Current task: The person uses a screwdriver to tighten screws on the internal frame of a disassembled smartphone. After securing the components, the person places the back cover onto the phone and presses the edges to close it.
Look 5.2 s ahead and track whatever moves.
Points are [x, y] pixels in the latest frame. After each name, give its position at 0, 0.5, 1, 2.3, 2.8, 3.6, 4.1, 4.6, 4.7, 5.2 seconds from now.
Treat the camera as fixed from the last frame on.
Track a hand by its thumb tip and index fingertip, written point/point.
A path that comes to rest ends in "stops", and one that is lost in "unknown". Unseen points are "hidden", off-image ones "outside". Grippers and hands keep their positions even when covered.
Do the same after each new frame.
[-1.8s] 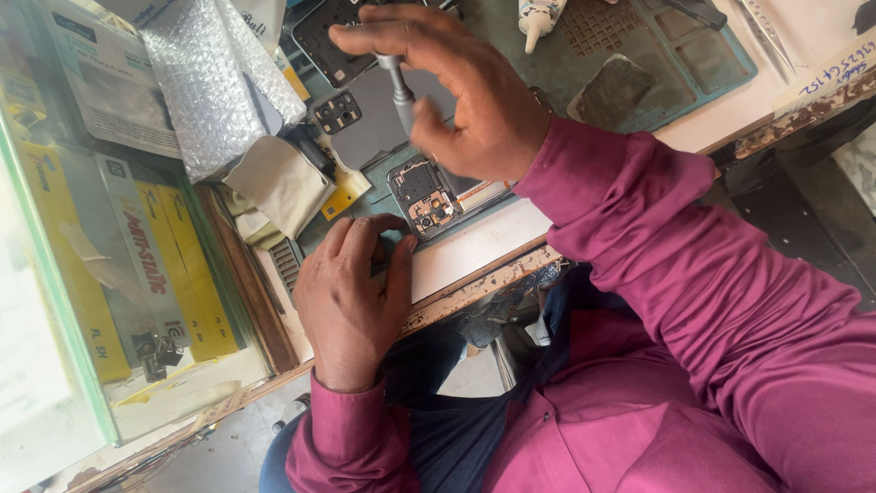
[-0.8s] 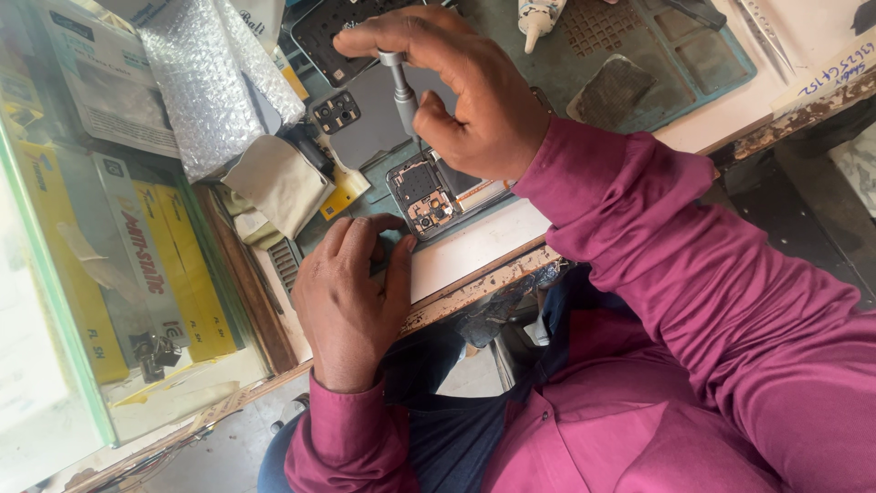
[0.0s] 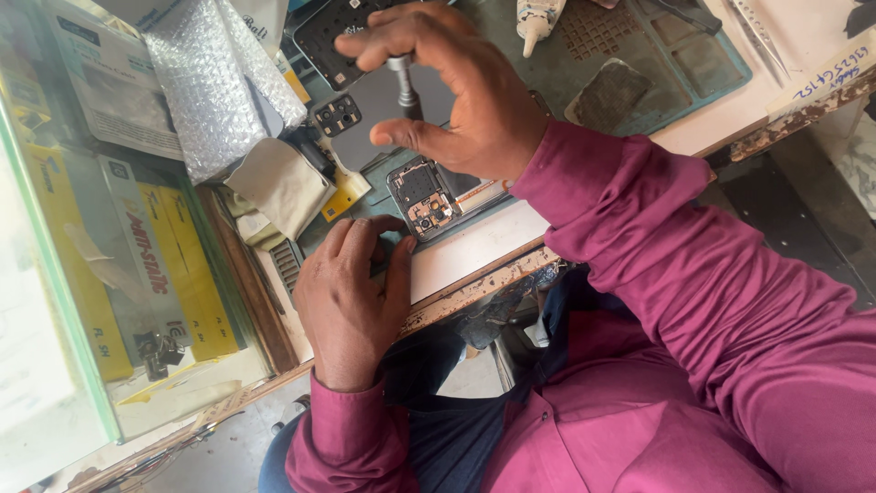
silver precision screwdriver: [409, 104] [411, 100] [403, 93] [407, 100] [404, 104] [405, 98] [414, 85] [527, 6] [526, 13] [538, 14]
right hand: [380, 133]/[375, 69] [409, 110]/[381, 66] [388, 112]/[364, 47] [379, 122]/[365, 54] [384, 117]/[361, 62] [384, 112]/[366, 45] [396, 99]/[381, 29] [505, 16]/outside [503, 22]/outside [509, 19]/outside

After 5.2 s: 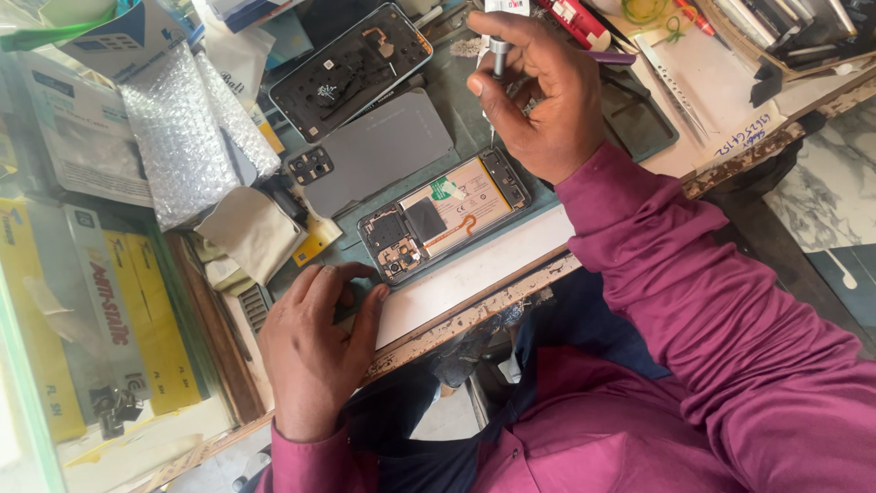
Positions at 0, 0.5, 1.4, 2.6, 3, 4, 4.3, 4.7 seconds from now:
right hand: [472, 79]/[480, 25] [471, 79]/[480, 32] [469, 87]/[472, 45] [481, 86]/[464, 43] [505, 99]/[465, 36] [509, 86]/[500, 73] [506, 94]/[496, 66] [484, 97]/[503, 76]

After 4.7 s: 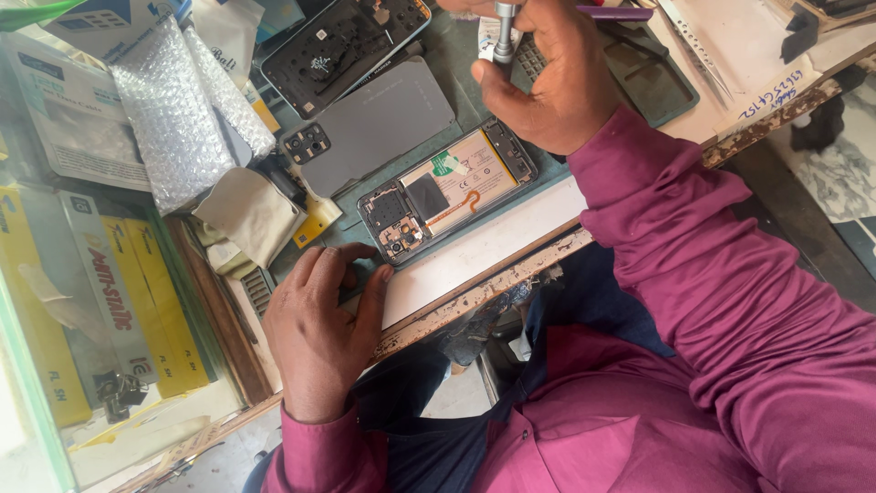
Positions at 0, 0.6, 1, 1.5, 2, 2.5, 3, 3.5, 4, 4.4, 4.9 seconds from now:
silver precision screwdriver: [502, 55] [503, 51] [502, 50] [505, 50] [499, 50] [488, 55] [513, 59] [521, 70] stops
right hand: [490, 67]/[510, 43] [472, 50]/[498, 24] [474, 60]/[503, 29] [470, 64]/[503, 39] [474, 63]/[508, 49] [472, 61]/[480, 19] [498, 68]/[496, 56] [500, 81]/[511, 60] [501, 71]/[513, 59] [485, 84]/[509, 71] [491, 80]/[513, 65]

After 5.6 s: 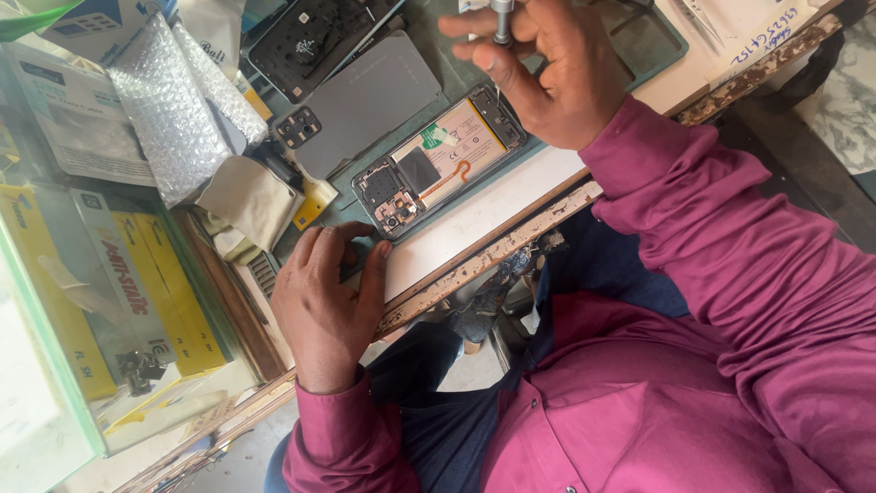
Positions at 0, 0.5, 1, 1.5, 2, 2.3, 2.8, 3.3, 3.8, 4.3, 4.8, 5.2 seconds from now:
right hand: [487, 55]/outside [481, 51]/[493, 14] [503, 41]/outside [506, 42]/[507, 11] [499, 48]/outside [471, 54]/[513, 2] [478, 61]/[517, 16] [505, 41]/[495, 9] [470, 58]/[494, 9] [470, 48]/[503, 26] [482, 37]/[518, 28] [485, 46]/[508, 30]

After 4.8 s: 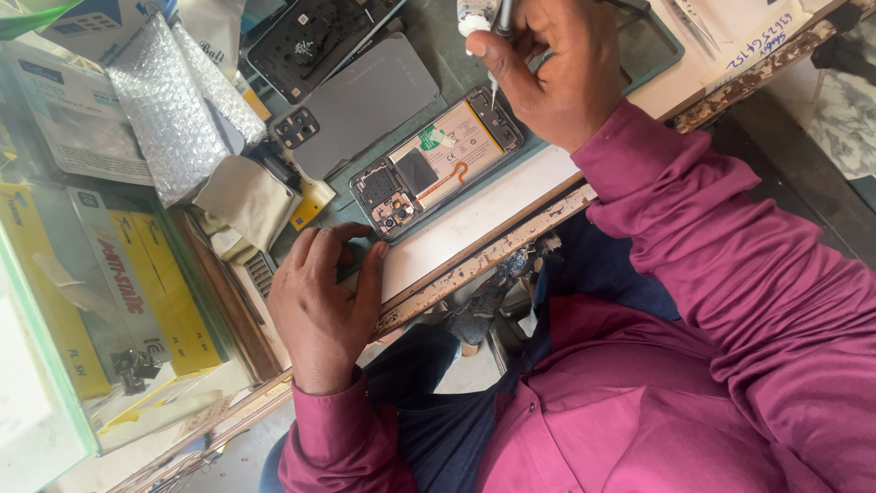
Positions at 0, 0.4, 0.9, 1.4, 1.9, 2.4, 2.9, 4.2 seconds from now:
silver precision screwdriver: [502, 30] [508, 40] [504, 47] [498, 61] [499, 53] [506, 63] [500, 55] [536, 74]
right hand: [481, 40]/[516, 31] [484, 49]/[506, 34] [474, 58]/[492, 26] [481, 68]/[473, 10] [492, 59]/[476, 8] [501, 47]/[480, 8] [472, 61]/[474, 3] [514, 90]/[537, 9]

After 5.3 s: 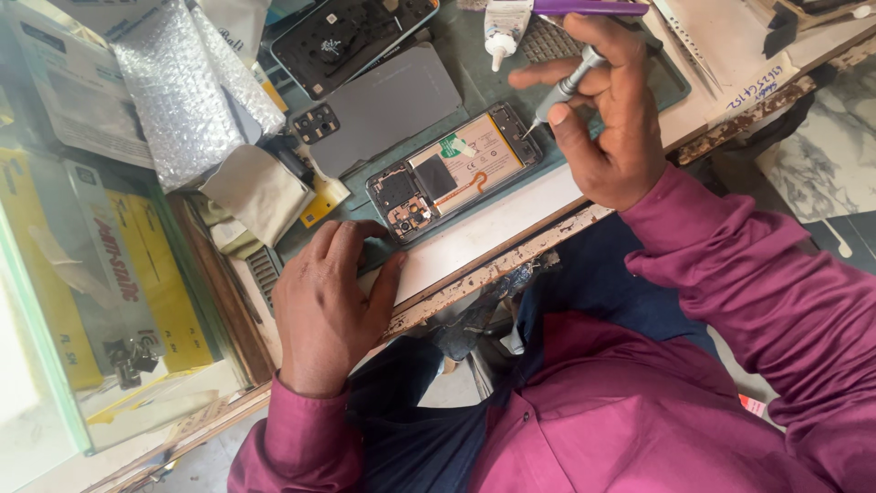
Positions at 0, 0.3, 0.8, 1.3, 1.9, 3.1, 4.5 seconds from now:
right hand: [544, 109]/[576, 27] [549, 101]/[586, 12] [555, 101]/[578, 15] [557, 93]/[576, 12] [544, 93]/[571, 20] [541, 98]/[576, 12] [533, 97]/[599, 15]

